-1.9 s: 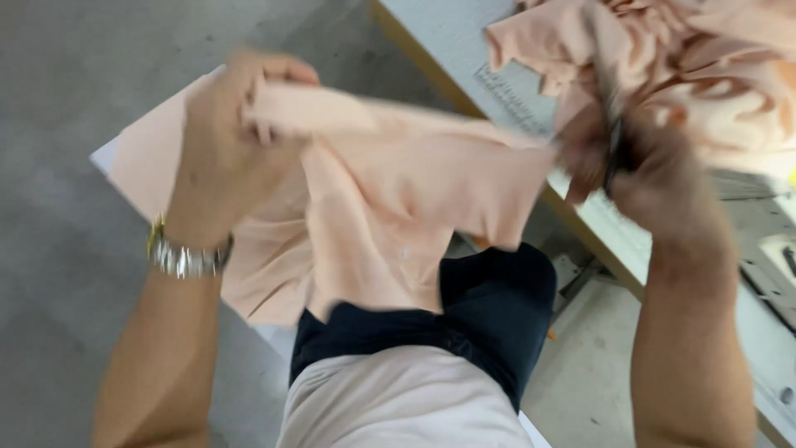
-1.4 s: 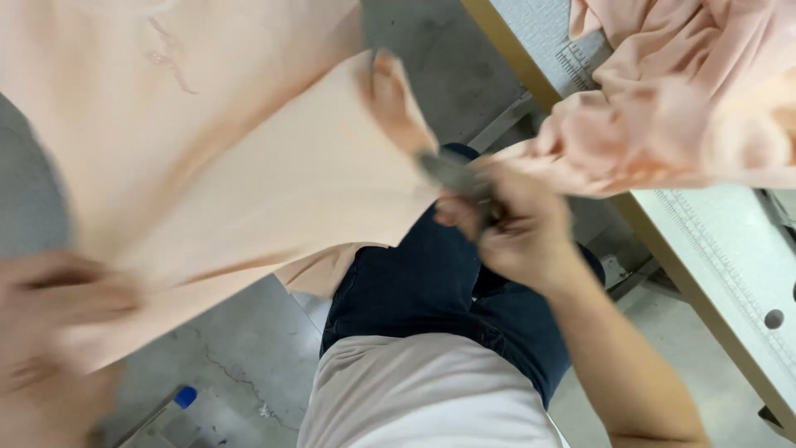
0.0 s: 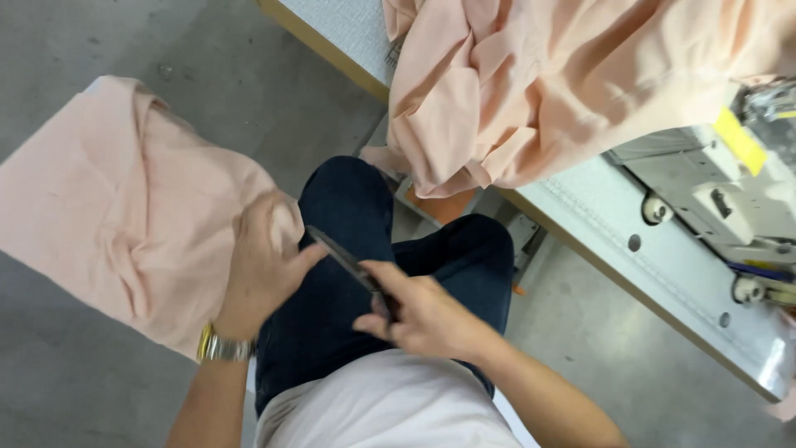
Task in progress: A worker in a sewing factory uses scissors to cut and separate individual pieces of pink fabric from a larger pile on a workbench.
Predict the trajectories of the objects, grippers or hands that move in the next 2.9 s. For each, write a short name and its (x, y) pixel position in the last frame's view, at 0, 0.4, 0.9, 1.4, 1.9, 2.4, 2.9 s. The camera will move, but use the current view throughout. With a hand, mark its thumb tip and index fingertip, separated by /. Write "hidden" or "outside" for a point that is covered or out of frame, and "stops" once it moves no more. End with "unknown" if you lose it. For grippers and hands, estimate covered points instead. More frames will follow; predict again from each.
metal scissors: (361, 276) (492, 193) (551, 184) (479, 175) (324, 237) (349, 300) (308, 284)
pink fabric piece: (448, 124) (445, 111) (284, 184) (20, 163) (131, 220) (118, 214) (108, 215)
pink fabric piece: hidden hidden hidden (462, 85) (434, 106) (443, 112) (443, 112)
left hand: (330, 243)/(279, 192) (417, 179)/(399, 133) (110, 206)/(118, 175) outside (199, 300)/(173, 280) (279, 247)/(285, 239) (278, 255)/(280, 253)
right hand: (360, 325)/(356, 268) (474, 240)/(464, 193) (510, 235)/(508, 199) (408, 168)/(411, 154) (343, 258)/(330, 239) (345, 341)/(333, 294) (290, 327)/(295, 280)

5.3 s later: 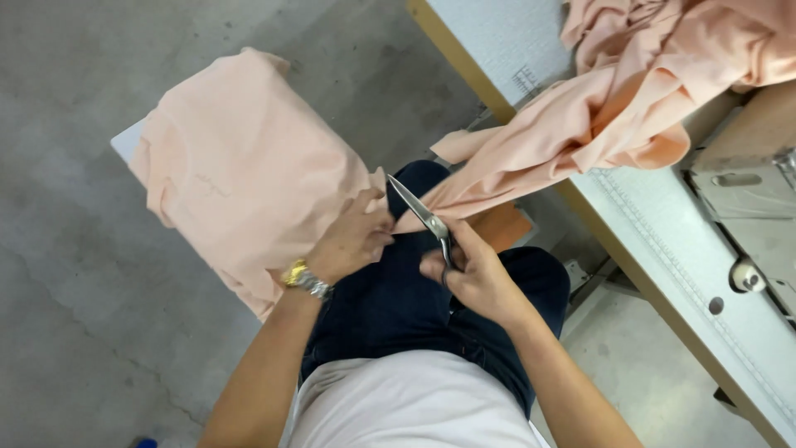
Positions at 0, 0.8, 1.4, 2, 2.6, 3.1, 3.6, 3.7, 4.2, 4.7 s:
metal scissors: (429, 220) (387, 260) (414, 263) (606, 137) (685, 10) (483, 165) (422, 220) (428, 222) (407, 269) (386, 262)
pink fabric piece: (535, 147) (535, 147) (535, 147) (501, 170) (408, 128) (182, 175) (250, 175) (246, 171) stops
pink fabric piece: hidden hidden hidden hidden hidden (582, 115) (552, 141) (552, 135) (534, 140) (534, 140)
left hand: (395, 240)/(394, 229) (369, 239)/(349, 218) (402, 239)/(383, 195) (381, 213)/(400, 223) (199, 46)/(189, 58) (98, 348)/(126, 339) (382, 248)/(393, 223) (398, 231)/(407, 221) (378, 234)/(375, 224) (373, 240)/(373, 235)
right hand: (418, 264)/(428, 234) (379, 276)/(370, 267) (398, 307)/(401, 250) (629, 179)/(607, 112) (704, 122)/(661, 101) (441, 191)/(444, 177) (401, 241)/(405, 232) (414, 253)/(419, 239) (407, 280)/(389, 267) (362, 292)/(372, 255)

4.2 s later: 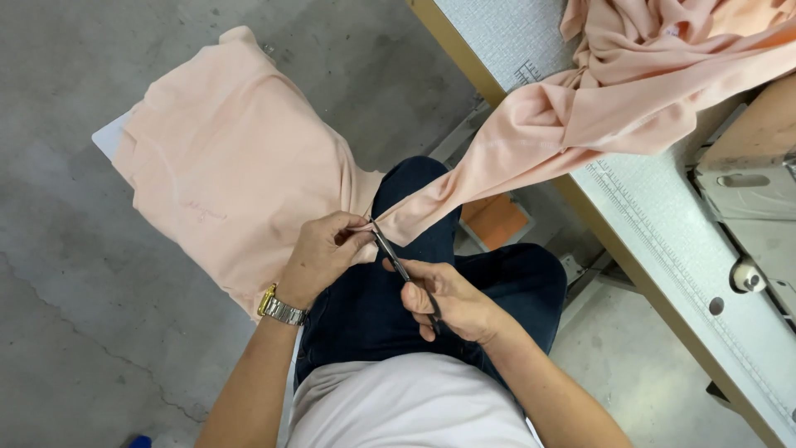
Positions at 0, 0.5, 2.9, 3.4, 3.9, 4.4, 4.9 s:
metal scissors: (402, 271) (380, 264) hidden (426, 205) (453, 217) (397, 260) (391, 270)
pink fabric piece: (236, 168) (233, 165) (253, 237) hidden hidden hidden hidden
pink fabric piece: (535, 137) (535, 137) (403, 55) (251, 156) (245, 173) (249, 159) (244, 160)
pink fabric piece: hidden hidden hidden (484, 124) (496, 158) stops
left hand: (372, 235)/(369, 225) (367, 241)/(367, 236) (31, 200)/(18, 239) (252, 325)/(255, 290) (374, 232)/(384, 226) (373, 233)/(373, 232) (380, 233)/(372, 219)
right hand: (402, 284)/(383, 269) (355, 296)/(366, 256) outside (419, 221)/(424, 210) (437, 262)/(444, 217) (388, 282)/(378, 252) (379, 300)/(373, 250)

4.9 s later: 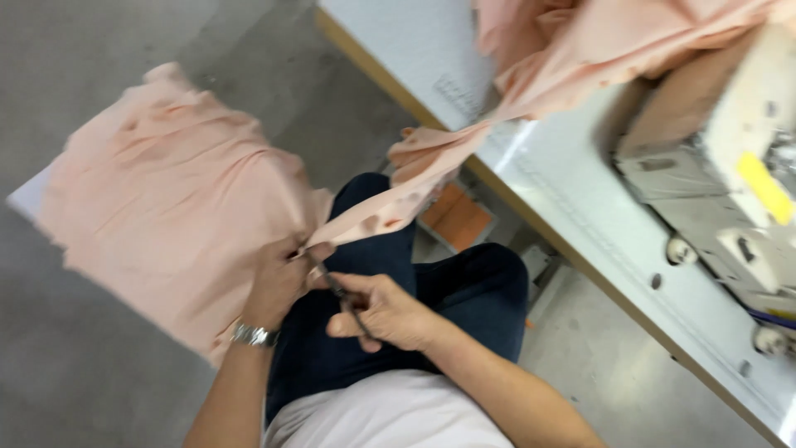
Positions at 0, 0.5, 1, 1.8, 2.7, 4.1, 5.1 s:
metal scissors: (341, 296) (438, 166) (565, 81) (354, 249) (328, 288) (501, 129) (370, 294)
pink fabric piece: (174, 205) (178, 186) (178, 186) hidden hidden hidden hidden
pink fabric piece: (417, 174) (350, 270) (64, 176) (166, 220) (175, 208) (175, 208) hidden
pink fabric piece: hidden (451, 117) (451, 117) (451, 117) (451, 117) (77, 224) (140, 226)
pink fabric piece: hidden hidden hidden hidden hidden (513, 81) (481, 102)
left hand: (330, 258)/(322, 244) (267, 297)/(273, 320) outside (319, 261)/(321, 256) (317, 270)/(319, 267) outside (318, 253)/(318, 255)
right hand: (329, 329)/(322, 278) (470, 221)/(432, 182) (461, 164)/(488, 102) (352, 302)/(353, 243) (329, 334)/(331, 272) (438, 173)/(427, 173) (369, 328)/(353, 284)

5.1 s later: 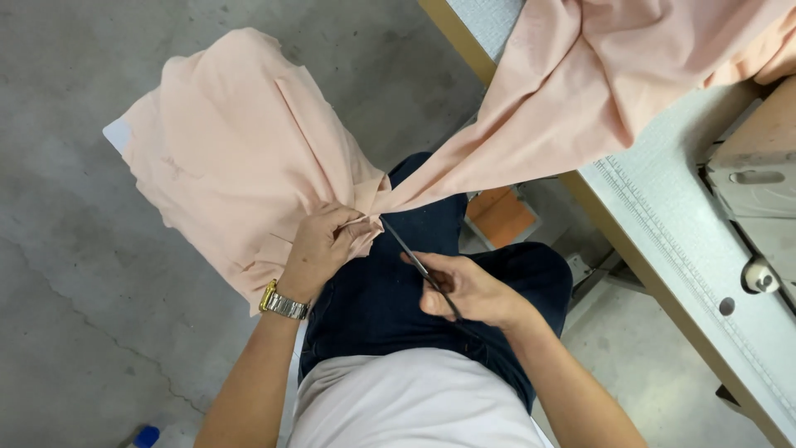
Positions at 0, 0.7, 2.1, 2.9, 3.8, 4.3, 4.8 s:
metal scissors: (420, 269) (504, 200) (623, 84) hidden outside (468, 161) (411, 207)
pink fabric piece: (243, 162) (290, 315) (290, 315) (290, 315) (290, 315) (290, 315) hidden
pink fabric piece: (547, 106) (547, 106) (394, 180) outside outside (313, 120) (244, 174)
pink fabric piece: hidden hidden hidden hidden hidden (548, 88) (467, 115)
left hand: (375, 222)/(374, 223) (487, 190)/(431, 105) (336, 243)/(340, 189) unknown
right hand: (417, 301)/(403, 258) (490, 261)/(493, 201) (585, 122)/(580, 125) unknown

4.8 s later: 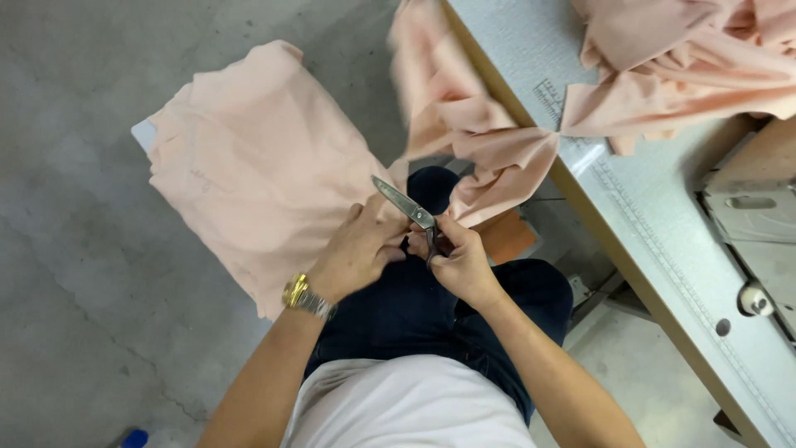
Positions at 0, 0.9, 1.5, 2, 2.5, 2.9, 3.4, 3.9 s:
metal scissors: (417, 214) (397, 262) (401, 253) (683, 45) (475, 190) (418, 221) (441, 265) (484, 265)
pink fabric piece: (261, 174) (270, 169) (272, 168) (301, 243) (301, 243) hidden hidden hidden
pink fabric piece: (473, 131) (478, 164) (478, 164) (441, 146) (341, 164) (268, 178) (268, 157) (279, 164)
pink fabric piece: hidden hidden hidden hidden (585, 102) (552, 124) (555, 112) (555, 112)
left hand: (405, 246)/(407, 233) (384, 244)/(378, 230) (405, 231)/(405, 219) (373, 134)/(378, 68) unknown
right hand: (407, 241)/(410, 225) (387, 291)/(379, 256) (389, 290)/(390, 243) (673, 115)/(657, 70) (440, 206)/(443, 198) (409, 249)/(411, 236) (447, 299)/(428, 261) (471, 305)/(464, 255)

